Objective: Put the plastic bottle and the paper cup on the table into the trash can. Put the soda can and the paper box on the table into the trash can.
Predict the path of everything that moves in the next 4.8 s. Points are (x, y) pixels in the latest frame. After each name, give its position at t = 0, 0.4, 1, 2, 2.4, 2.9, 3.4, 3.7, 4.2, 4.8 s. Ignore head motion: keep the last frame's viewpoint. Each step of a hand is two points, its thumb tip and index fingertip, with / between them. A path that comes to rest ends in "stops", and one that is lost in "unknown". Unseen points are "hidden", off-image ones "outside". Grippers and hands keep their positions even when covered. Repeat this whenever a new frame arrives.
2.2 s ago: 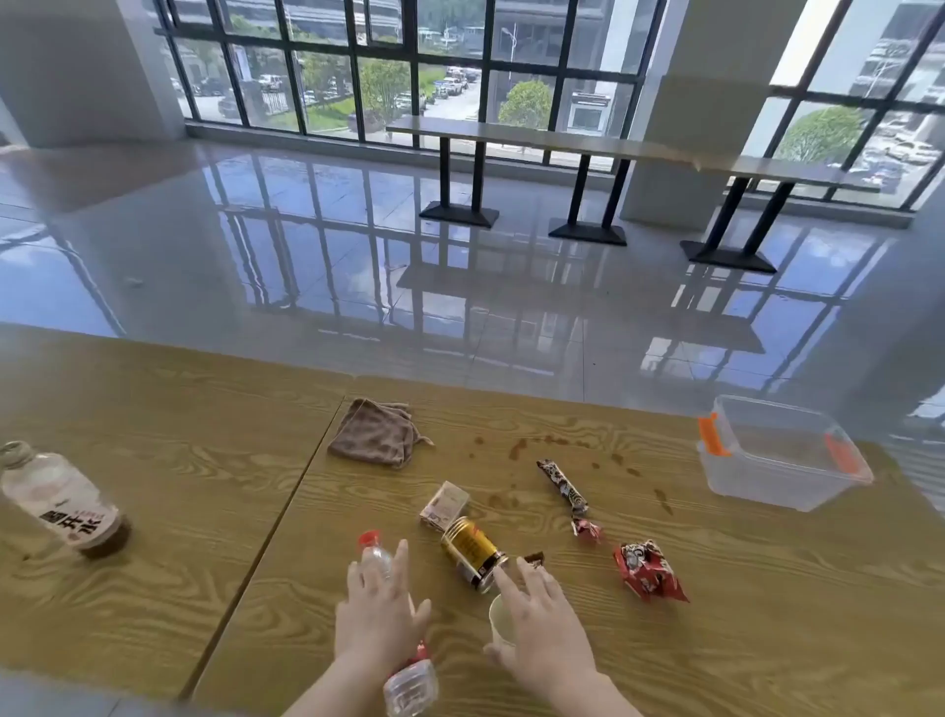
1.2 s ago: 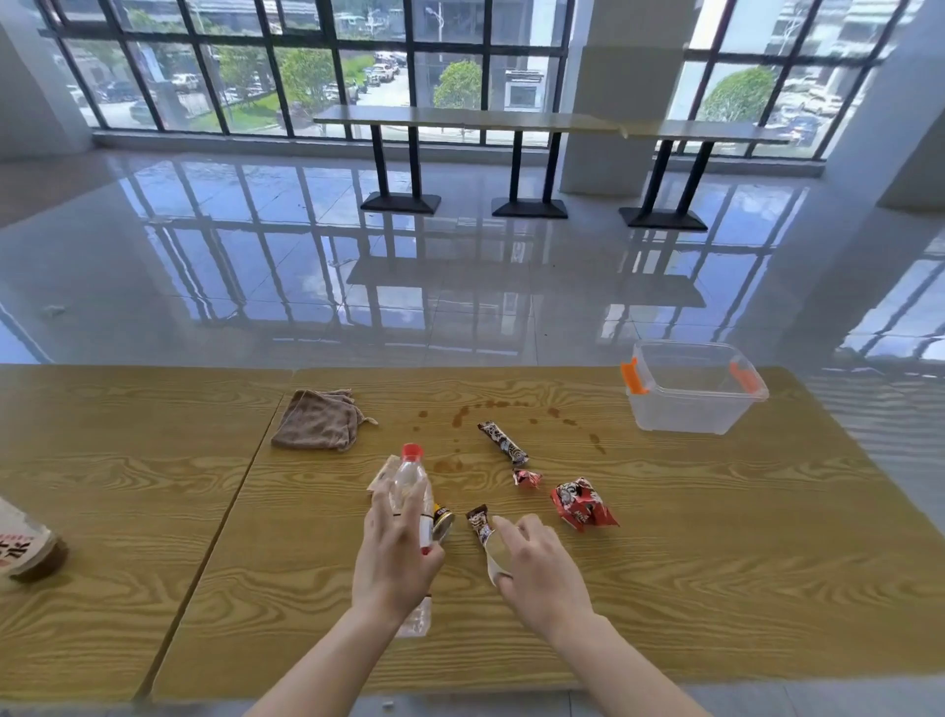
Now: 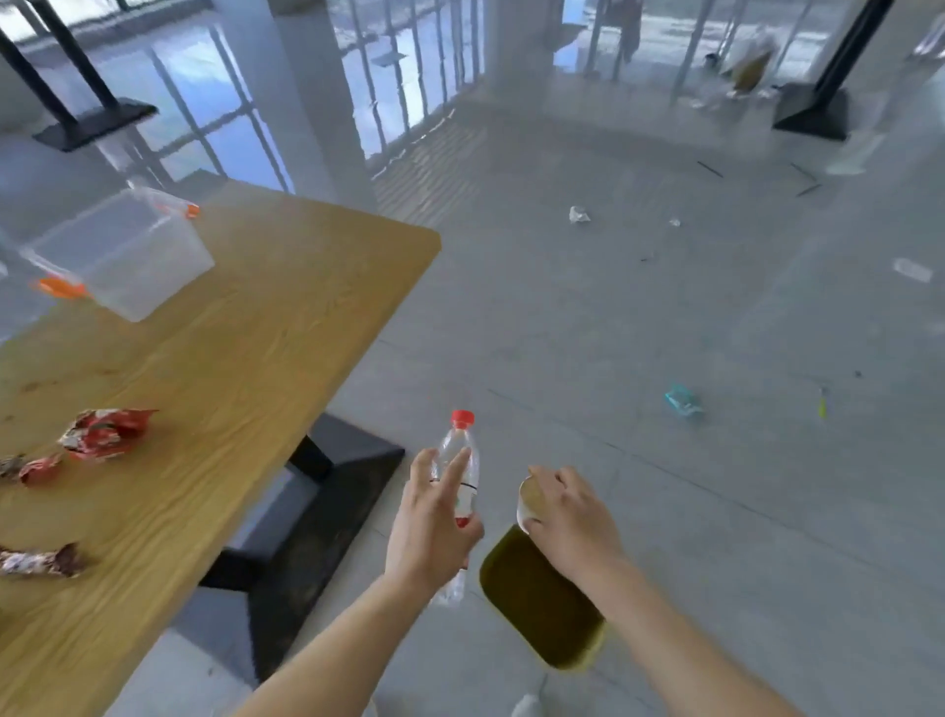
clear plastic bottle with red cap: (456, 507) (508, 584) (519, 616) (540, 612) stops
white paper cup: (530, 503) (562, 571) (559, 607) (562, 599) stops
left hand: (481, 506)/(466, 439) (526, 578)/(524, 535) (540, 586)/(528, 552) (533, 579)/(536, 553) (515, 559)/(520, 527) (438, 537)/(436, 485) (225, 559)/(205, 495) (21, 618)/outside outside outside
right hand: (525, 512)/(530, 463) (561, 568)/(566, 535) (557, 596)/(566, 574) (555, 590)/(561, 573) (555, 564)/(564, 539) (498, 520)/(504, 491) (308, 497)/(316, 454) (126, 515)/(126, 462) outside outside

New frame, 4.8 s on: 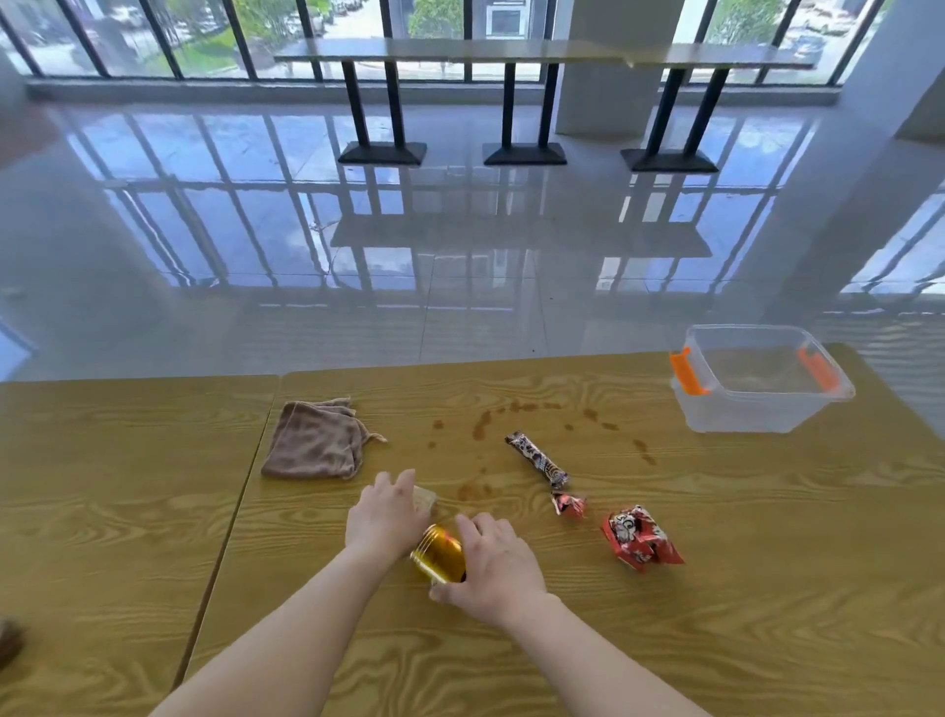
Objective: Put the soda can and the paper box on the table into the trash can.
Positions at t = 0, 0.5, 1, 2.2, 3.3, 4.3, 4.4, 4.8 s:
gold soda can: (443, 556) (469, 559) (507, 541) outside outside outside stops
small white paper box: (421, 500) (427, 504) (453, 505) outside outside hidden hidden hidden
left hand: (426, 501)/(410, 466) (430, 522)/(423, 488) (446, 521)/(451, 488) outside outside outside outside outside
right hand: (431, 585)/(459, 513) (460, 578)/(484, 518) (486, 562)/(522, 512) outside outside outside outside outside

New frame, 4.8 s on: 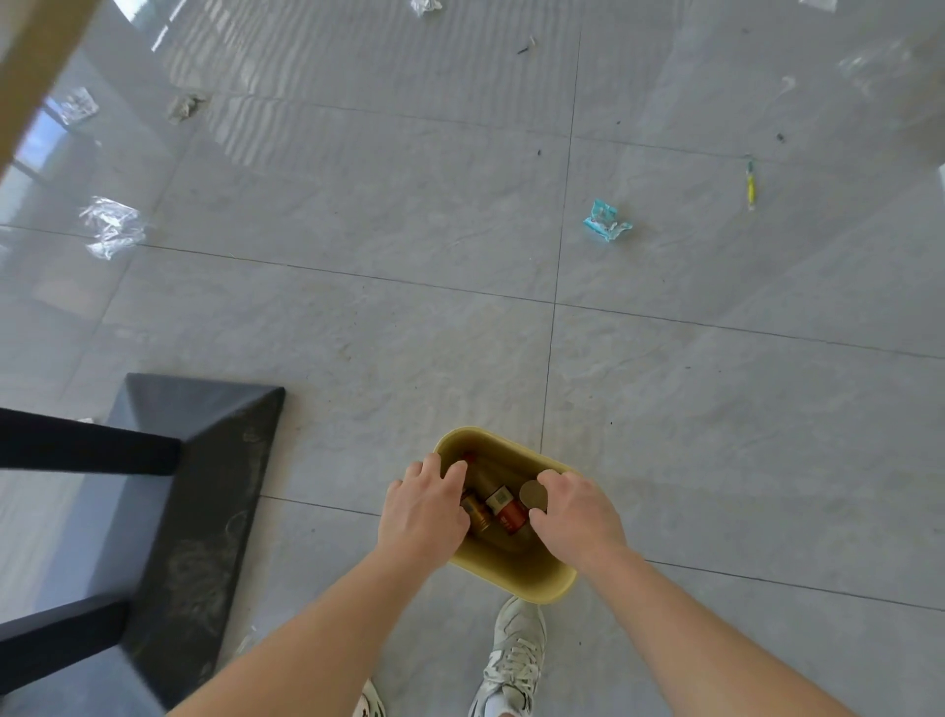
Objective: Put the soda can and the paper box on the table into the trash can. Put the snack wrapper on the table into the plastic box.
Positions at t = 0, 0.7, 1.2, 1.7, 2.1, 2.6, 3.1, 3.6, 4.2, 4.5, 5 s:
left hand: (460, 496)/(462, 458) (207, 549)/(197, 433) unknown
right hand: (534, 499)/(540, 481) (433, 480)/(450, 416) outside unknown

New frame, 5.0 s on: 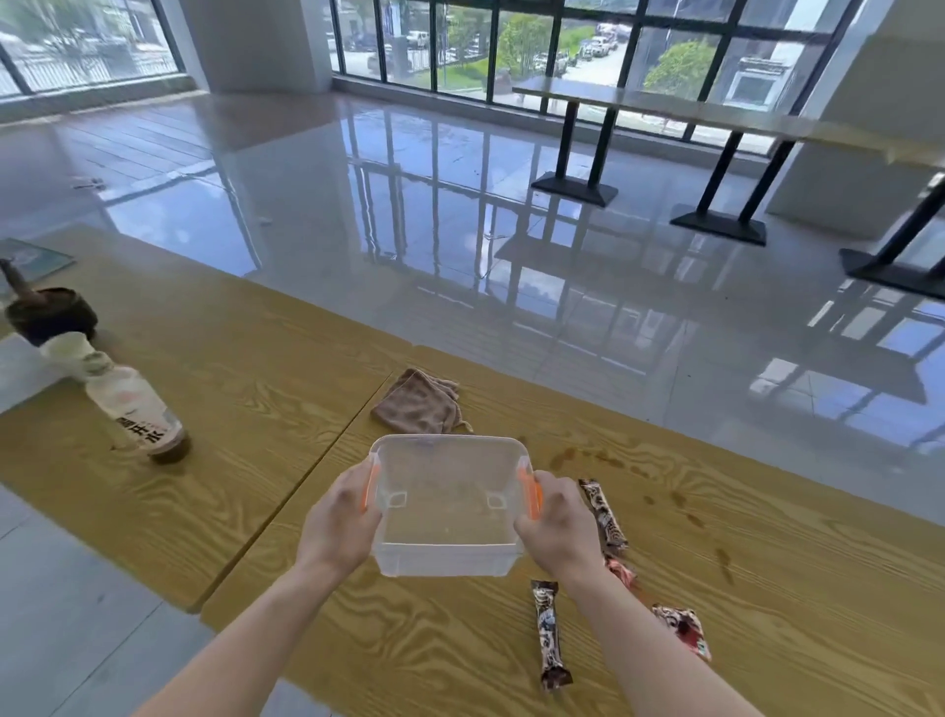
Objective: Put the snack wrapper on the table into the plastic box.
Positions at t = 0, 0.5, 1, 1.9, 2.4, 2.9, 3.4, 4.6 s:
clear plastic box with orange latches: (449, 504) (432, 508) stops
brown snack bar wrapper: (549, 633) (549, 633) (549, 633) (544, 589) (565, 596) (584, 545) (455, 482) (416, 527)
crumpled red snack bag: (682, 631) (682, 631) (682, 631) (652, 631) (648, 625) (637, 556) (549, 500) (474, 526)
left hand: (376, 493)/(384, 467) (356, 505)/(360, 462) (407, 513)/(406, 465) (561, 630)/(555, 579) (539, 619)/(564, 596) (558, 576)/(587, 549) (425, 532)/(457, 499) (410, 516)/(428, 500)
right hand: (515, 502)/(529, 480) (499, 519)/(516, 481) (525, 515)/(555, 484) (645, 658)/(639, 593) (649, 645)/(642, 598) (633, 579)/(635, 529) (541, 526)/(539, 475) (476, 491)/(465, 462)

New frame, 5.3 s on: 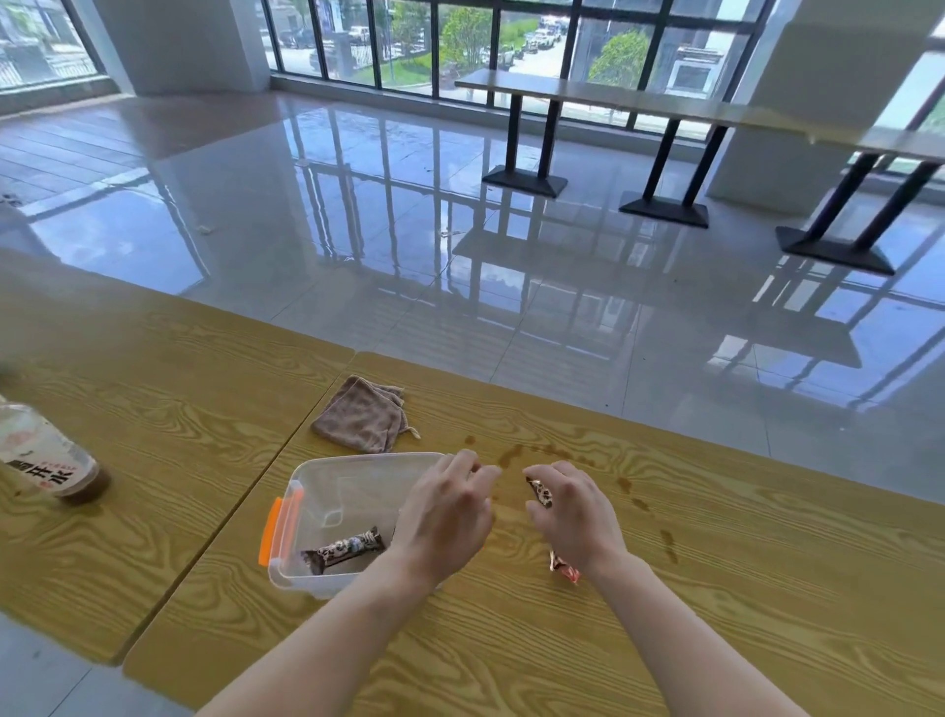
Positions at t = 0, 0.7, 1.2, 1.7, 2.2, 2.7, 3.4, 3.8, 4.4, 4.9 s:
clear plastic box with orange latches: (359, 522) (359, 522) (359, 522) (359, 522) (359, 522) (359, 522) (359, 522) (359, 522) (378, 522) (392, 504)
brown snack bar wrapper: (542, 492) (557, 505) (548, 483) (546, 475) (438, 450) (357, 453) (346, 525) stops
small red candy wrapper: (564, 568) (563, 560) (597, 552) (594, 524) (523, 473) (410, 468) (355, 511) stops
left hand: (480, 500)/(495, 472) (557, 491)/(539, 476) (543, 513)/(549, 486) (537, 505)/(547, 465) (444, 469)/(437, 424) (361, 474)/(362, 420) (347, 519)/(353, 470) (321, 550)/(329, 500) (294, 518)/(293, 480) (296, 496)/(303, 456)
right hand: (530, 504)/(524, 470) (557, 569)/(561, 552) (597, 552)/(592, 554) (591, 526)/(588, 525) (526, 477)/(517, 470) (421, 473)/(413, 463) (390, 502)/(388, 480) (419, 500)/(403, 481) (434, 497)/(451, 445) (449, 484)/(468, 436)

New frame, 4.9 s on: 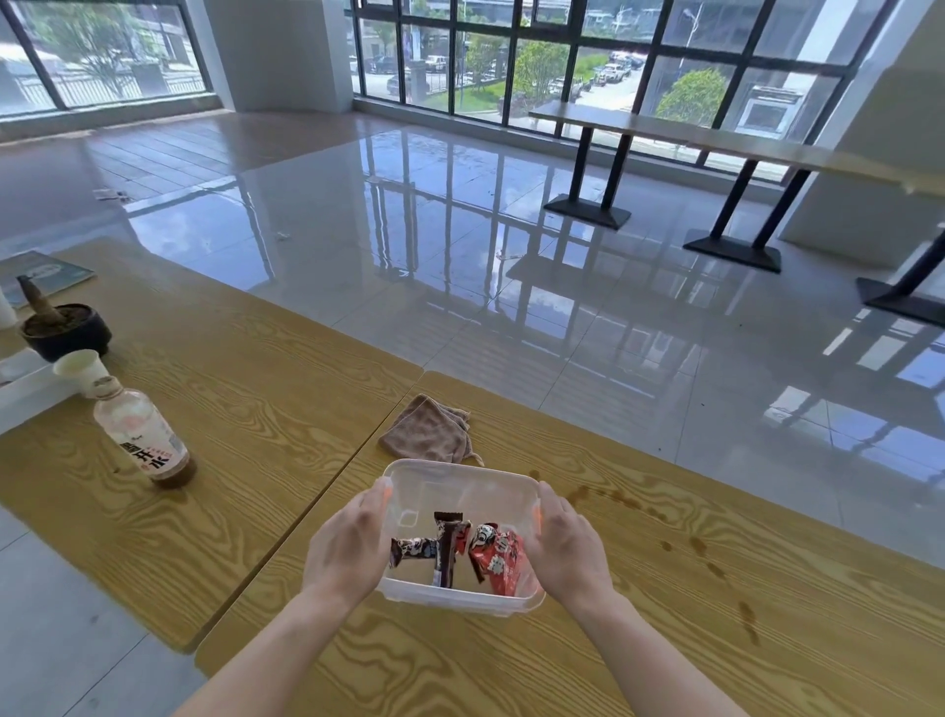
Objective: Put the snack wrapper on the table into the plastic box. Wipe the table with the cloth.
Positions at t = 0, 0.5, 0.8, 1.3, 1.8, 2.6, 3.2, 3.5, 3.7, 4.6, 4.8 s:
clear plastic box with orange latches: (462, 537) (537, 535) (600, 558) (752, 617) (937, 662) outside outside (941, 607) stops
left hand: (373, 515)/(381, 475) (463, 487)/(474, 469) (524, 498)/(545, 467) (675, 539)/(701, 498) (867, 580)/(889, 544) (944, 577)/outside outside/(944, 521) outside outside (576, 497)/(551, 451) (464, 495)/(439, 470)
right hand: (522, 524)/(543, 475) (606, 540)/(635, 499) (681, 587)/(723, 544) (894, 677)/(921, 626) outside outside outside outside outside (643, 476)/(651, 439) (528, 474)/(533, 440)

